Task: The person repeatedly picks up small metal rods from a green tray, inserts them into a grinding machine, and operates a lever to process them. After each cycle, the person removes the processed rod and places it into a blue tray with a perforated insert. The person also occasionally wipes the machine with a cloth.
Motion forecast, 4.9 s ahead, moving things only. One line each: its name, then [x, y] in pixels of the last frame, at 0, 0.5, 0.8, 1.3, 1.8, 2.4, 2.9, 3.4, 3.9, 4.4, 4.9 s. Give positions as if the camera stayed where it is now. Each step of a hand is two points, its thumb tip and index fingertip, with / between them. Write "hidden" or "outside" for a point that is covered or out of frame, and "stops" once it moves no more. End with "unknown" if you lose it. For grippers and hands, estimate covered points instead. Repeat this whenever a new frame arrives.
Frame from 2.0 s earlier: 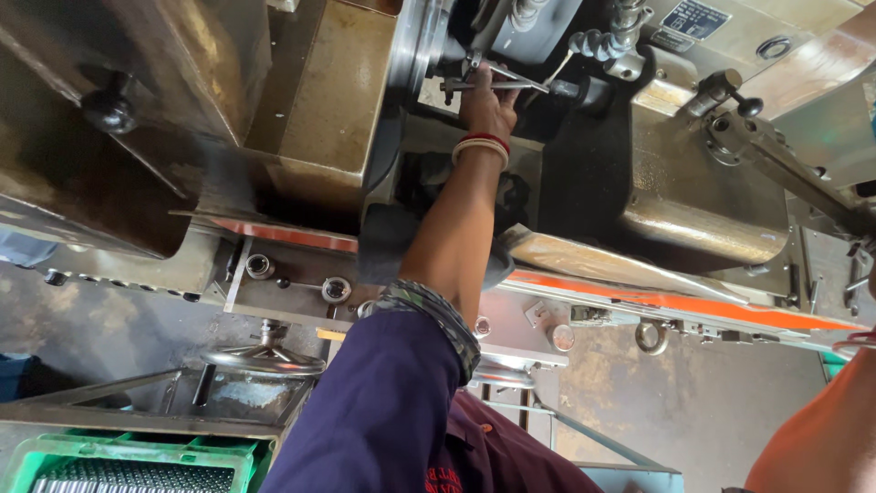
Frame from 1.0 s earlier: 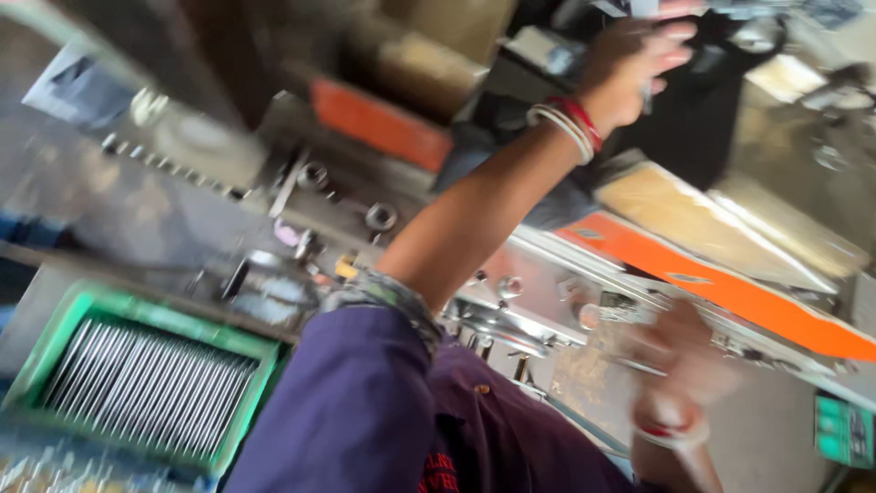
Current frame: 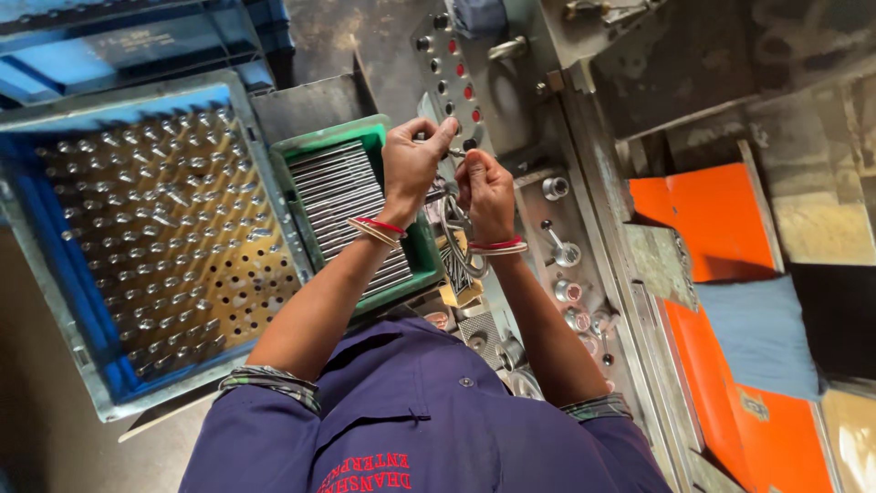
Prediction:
small steel rod: [525, 262] [337, 210] [297, 168] hidden hidden hidden hidden hidden hidden hidden hidden
small steel rod: hidden hidden hidden hidden hidden [318, 217] [388, 256] [367, 303] hidden hidden hidden
small metal drive clamp: [422, 136] [352, 138] [340, 170] [346, 171] [354, 211] [355, 231] [377, 202] [408, 245] [417, 243] [570, 276] [636, 292]
small hex key: [456, 153] [390, 159] hidden hidden hidden hidden hidden [442, 274] [436, 282] [703, 395] hidden
left hand: [451, 122]/[445, 147] [379, 129]/[373, 153] [258, 103]/[277, 137] [280, 238]/[283, 241] [281, 234]/[280, 240] [258, 173]/[270, 193] [397, 191]/[399, 194] [439, 246]/[428, 270] [455, 241]/[441, 263] [577, 290]/[575, 275] [679, 301]/[663, 282]
right hand: [475, 152]/[461, 176] [399, 159]/[405, 168] [348, 182]/[343, 171] [347, 180]/[339, 166] [342, 218]/[338, 206] [351, 240]/[367, 244] [394, 288]/[410, 277] [443, 303]/[447, 293] [448, 298]/[440, 324] [671, 378]/[684, 381] [691, 330]/[698, 326]

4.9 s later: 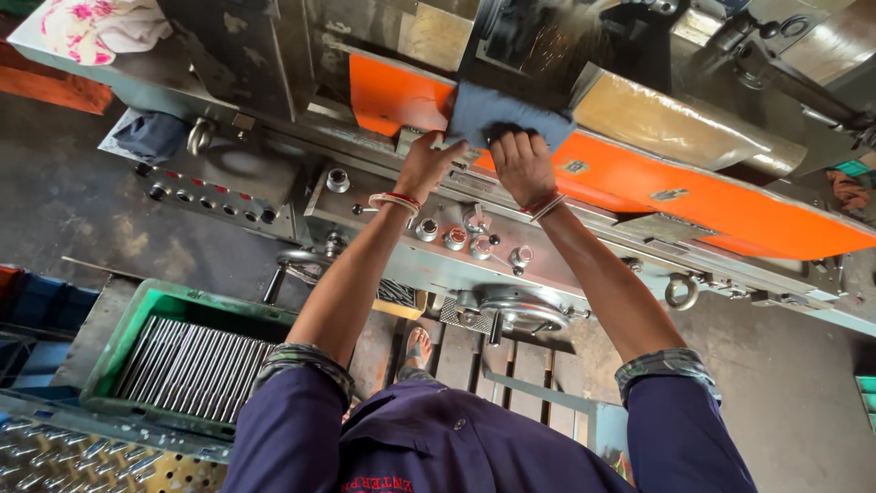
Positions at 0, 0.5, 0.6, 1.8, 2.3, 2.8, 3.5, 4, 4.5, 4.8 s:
blue-grey cloth: [509, 116] [504, 112] [513, 107] [545, 62] [343, 109] [215, 242] [274, 247] [606, 40] [519, 125] [513, 124]
small steel rod: hidden [430, 200] [434, 186] hidden hidden hidden [41, 190] hidden hidden hidden
small metal drive clamp: [416, 176] [461, 131] [471, 121] hidden hidden hidden [249, 202] [358, 161] [431, 134] [464, 122]
left hand: [466, 146]/[448, 146] [473, 117]/[455, 134] [480, 100]/[465, 120] [528, 16]/[535, 1] unknown
right hand: [498, 153]/[499, 146] [543, 137]/[549, 119] [557, 114]/[557, 97] [567, 64]/[582, 47] [427, 8]/[450, 3] [246, 205]/[238, 195] [320, 248]/[309, 226] [589, 37]/[595, 13] [534, 147]/[532, 147] [536, 127]/[535, 130]

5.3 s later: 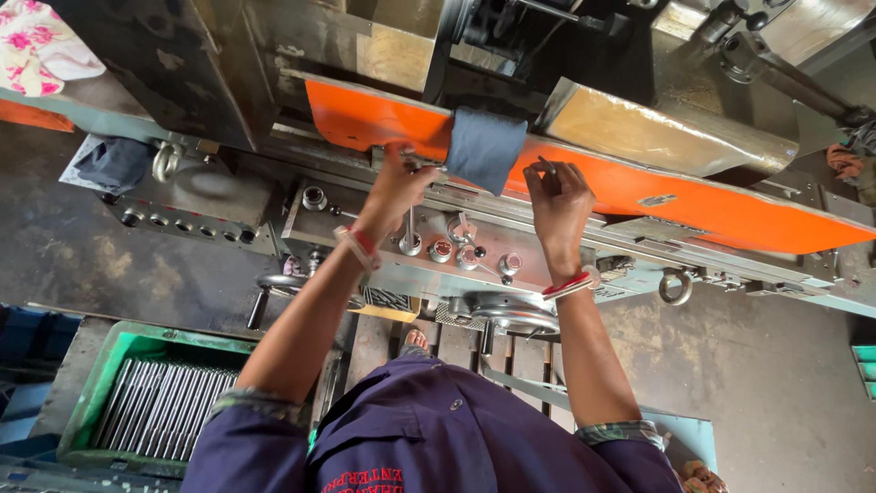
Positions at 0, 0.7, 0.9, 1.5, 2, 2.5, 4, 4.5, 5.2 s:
long steel machine lever: [801, 88] [803, 92] [804, 94] [801, 111] [804, 103] [808, 98] [752, 30] hidden hidden
small steel rod: [547, 10] [547, 10] [547, 10] [553, 12] [529, 35] [535, 26] [560, 39] hidden hidden
small steel rod: [411, 216] [529, 44] [543, 82] [550, 64] [560, 56] [545, 17] hidden outside hidden
small metal drive clamp: [411, 162] hidden hidden hidden hidden [508, 9] hidden hidden hidden
small metal drive clamp: hidden hidden hidden [508, 6] [501, 40] [489, 32] hidden hidden [110, 313]
small hex key: [543, 163] hidden hidden hidden hidden hidden hidden hidden [149, 299]
left hand: [438, 163]/[417, 146] outside outside outside/[520, 4] [518, 14]/[528, 15] [515, 0]/[516, 2] outside [208, 147]/[209, 151] [115, 287]/[142, 306]
right hand: [526, 171]/[536, 168] outside/[872, 138] outside outside/[871, 167] [869, 150]/[862, 173] outside/[873, 166] [576, 232]/[587, 205] [340, 245]/[334, 207] [160, 291]/[178, 310]

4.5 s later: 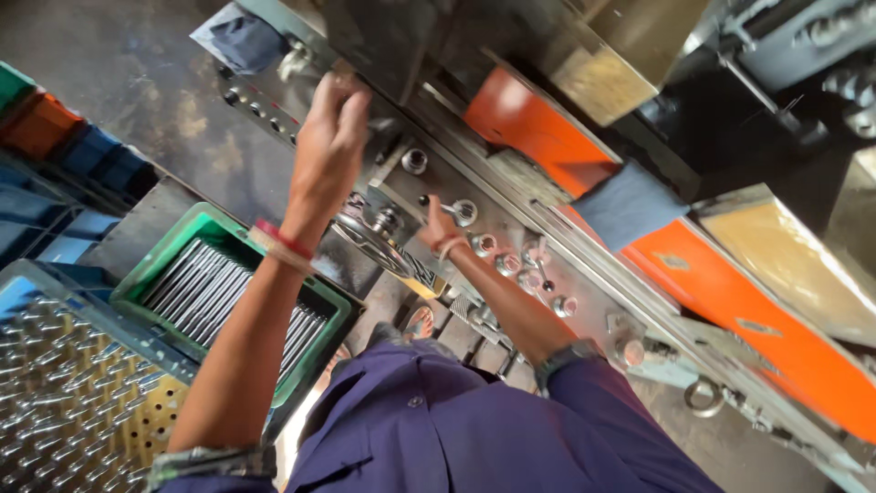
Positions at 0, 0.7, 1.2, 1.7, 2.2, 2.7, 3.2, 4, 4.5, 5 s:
small steel rod: hidden hidden hidden hidden hidden [100, 411] [232, 300] [274, 343] [303, 374] [93, 228]
small metal drive clamp: hidden [209, 208] [111, 274] [192, 266] [200, 279] [141, 342] [250, 305] [300, 280] [303, 287] [151, 252]
small hex key: hidden [248, 211] hidden hidden hidden hidden hidden [373, 294] [341, 302] hidden
left hand: [367, 100]/[364, 101] [225, 188]/[237, 213] [86, 242]/[127, 263] [154, 405]/[146, 408] [144, 380]/[144, 388] [71, 415]/[77, 427] [168, 289]/[191, 296] [325, 260]/[338, 275] [330, 267]/[342, 289] [115, 233]/[152, 236]
right hand: [415, 220]/[426, 182] [260, 208]/[267, 231] [193, 286]/[188, 279] [202, 261]/[191, 264] [211, 280]/[199, 279] [165, 360]/[147, 341] [253, 311]/[273, 301] [386, 300]/[379, 289] [360, 318]/[376, 313] [353, 272]/[386, 287]

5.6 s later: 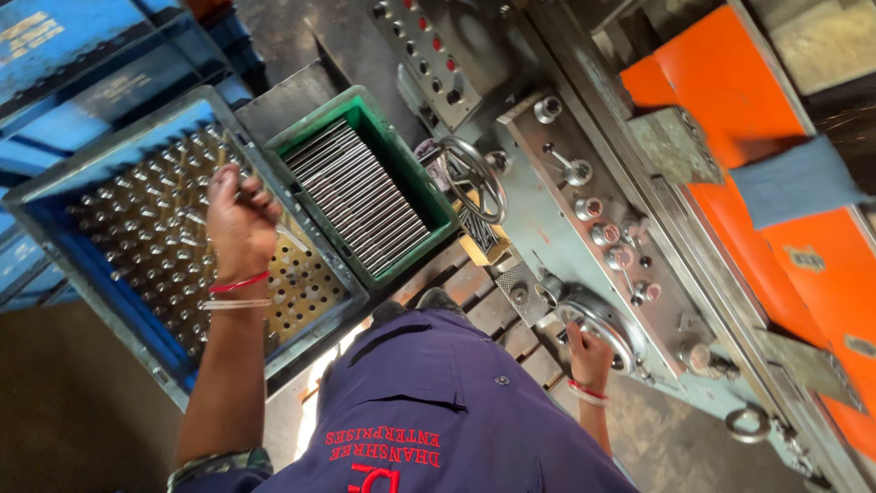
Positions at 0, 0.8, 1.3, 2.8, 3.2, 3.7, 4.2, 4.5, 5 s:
small steel rod: [285, 230] [607, 183] outside hidden hidden outside [864, 176] [871, 171] outside
left hand: [227, 176]/[233, 173] [544, 30]/[538, 37] outside outside outside outside outside outside outside
right hand: [570, 324]/[569, 346] [779, 441]/[791, 449] outside outside outside outside outside outside outside

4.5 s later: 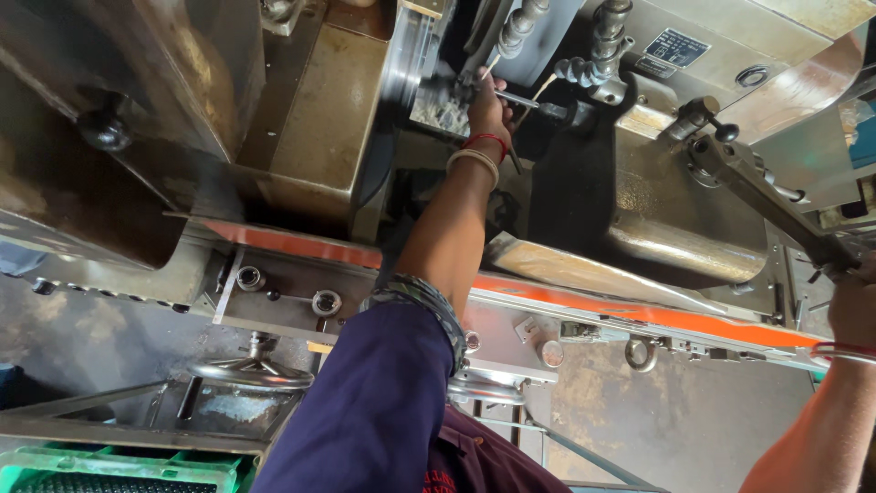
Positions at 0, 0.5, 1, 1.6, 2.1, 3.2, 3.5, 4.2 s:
small steel rod: [515, 99] hidden hidden [501, 105] [499, 108] [489, 119] [402, 202] [132, 462]
small steel rod: [513, 155] [523, 149] [517, 125] [509, 92] stops
small metal drive clamp: [472, 82] hidden hidden [449, 109] [446, 114] [441, 113] [357, 184] [86, 414]
small hex key: hidden hidden hidden [828, 296] [824, 299] hidden hidden [163, 405]
left hand: [484, 60]/[506, 78] [480, 73]/[486, 74] [468, 71]/[478, 82] [470, 74]/[482, 67] [468, 76]/[473, 69] [469, 81]/[466, 73] [538, 82]/[541, 71] [73, 384]/[86, 406]
right hand: [856, 261]/[855, 263] [837, 275]/[835, 276] unknown

